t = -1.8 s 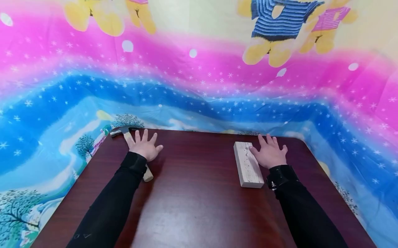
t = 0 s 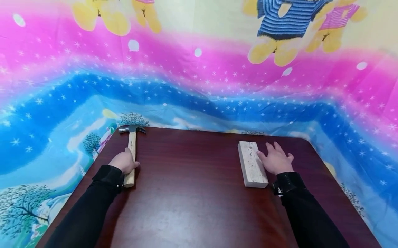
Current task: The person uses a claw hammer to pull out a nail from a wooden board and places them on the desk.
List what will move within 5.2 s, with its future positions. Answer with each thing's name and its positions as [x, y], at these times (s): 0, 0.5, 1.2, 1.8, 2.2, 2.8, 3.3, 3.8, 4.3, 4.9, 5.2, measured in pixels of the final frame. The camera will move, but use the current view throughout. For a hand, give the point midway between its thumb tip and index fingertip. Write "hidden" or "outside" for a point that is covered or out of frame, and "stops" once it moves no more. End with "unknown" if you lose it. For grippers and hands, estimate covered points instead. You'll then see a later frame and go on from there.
claw hammer with wooden handle: [132, 149] [128, 147] [123, 145] [132, 145] [143, 140] [168, 141] [184, 144] [192, 147] [196, 148] [204, 155] [212, 149]
right hand: [263, 148] [262, 148] [263, 150] [261, 140] [264, 129] [247, 124] [216, 125] [200, 138] [199, 143] [210, 164] [217, 158]

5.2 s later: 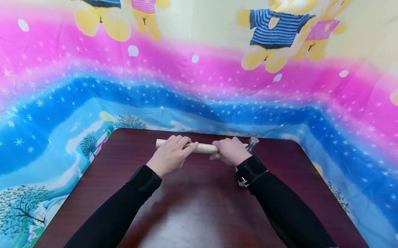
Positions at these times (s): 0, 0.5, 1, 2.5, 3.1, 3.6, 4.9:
claw hammer with wooden handle: [209, 149] [239, 118] [247, 117] [225, 137] [219, 146] [213, 142] [232, 137]
pale wooden board: [243, 156] [243, 156] [243, 156] [241, 175] [240, 175] [236, 175] [234, 176]
left hand: [194, 148] [217, 162] [237, 175] [244, 197] [214, 176] stops
right hand: [213, 157] [238, 133] [247, 133] [231, 153] [227, 161] [220, 157] [226, 145]

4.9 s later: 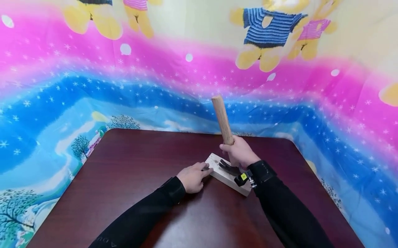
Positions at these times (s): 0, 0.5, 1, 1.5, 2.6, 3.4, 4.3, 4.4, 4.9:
claw hammer with wooden handle: [227, 136] [229, 140] [229, 139] [229, 139] [239, 139] [258, 143] [269, 149] [269, 149] [264, 147]
left hand: [208, 175] [209, 175] [213, 172] [212, 172] [213, 172] [213, 172] [213, 172] [214, 172] [220, 158]
right hand: [221, 144] [213, 103] [213, 101] [215, 102] [236, 102] [273, 106] [298, 115] [298, 114] [290, 109]

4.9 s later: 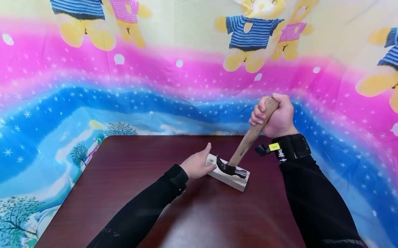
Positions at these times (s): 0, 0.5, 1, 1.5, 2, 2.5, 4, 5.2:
claw hammer with wooden handle: [249, 140] [243, 136] [240, 139] [237, 140] [239, 138] [245, 136] [249, 140] [249, 143]
thin metal nail: [214, 163] hidden hidden hidden hidden hidden [115, 187] [111, 206]
left hand: [213, 156] [215, 159] [213, 164] [213, 168] [206, 144] [173, 141] [115, 185] [111, 204]
right hand: [269, 104] [260, 100] [254, 101] [251, 104] [248, 99] [254, 97] [255, 104] [254, 107]

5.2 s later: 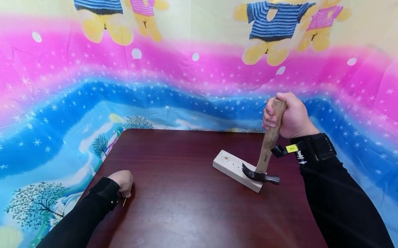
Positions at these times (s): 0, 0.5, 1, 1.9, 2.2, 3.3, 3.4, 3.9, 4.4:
claw hammer with wooden handle: [269, 143] [269, 144] [257, 145] [239, 145] [237, 147] [203, 160] [198, 163] [184, 177] [178, 184]
left hand: [127, 196] [138, 174] [190, 136] [240, 152] [237, 151] [204, 161] [199, 163] [185, 173] [180, 181]
right hand: [276, 104] [276, 104] [262, 105] [243, 105] [242, 104] [236, 99] [238, 101] [246, 105] [245, 108]

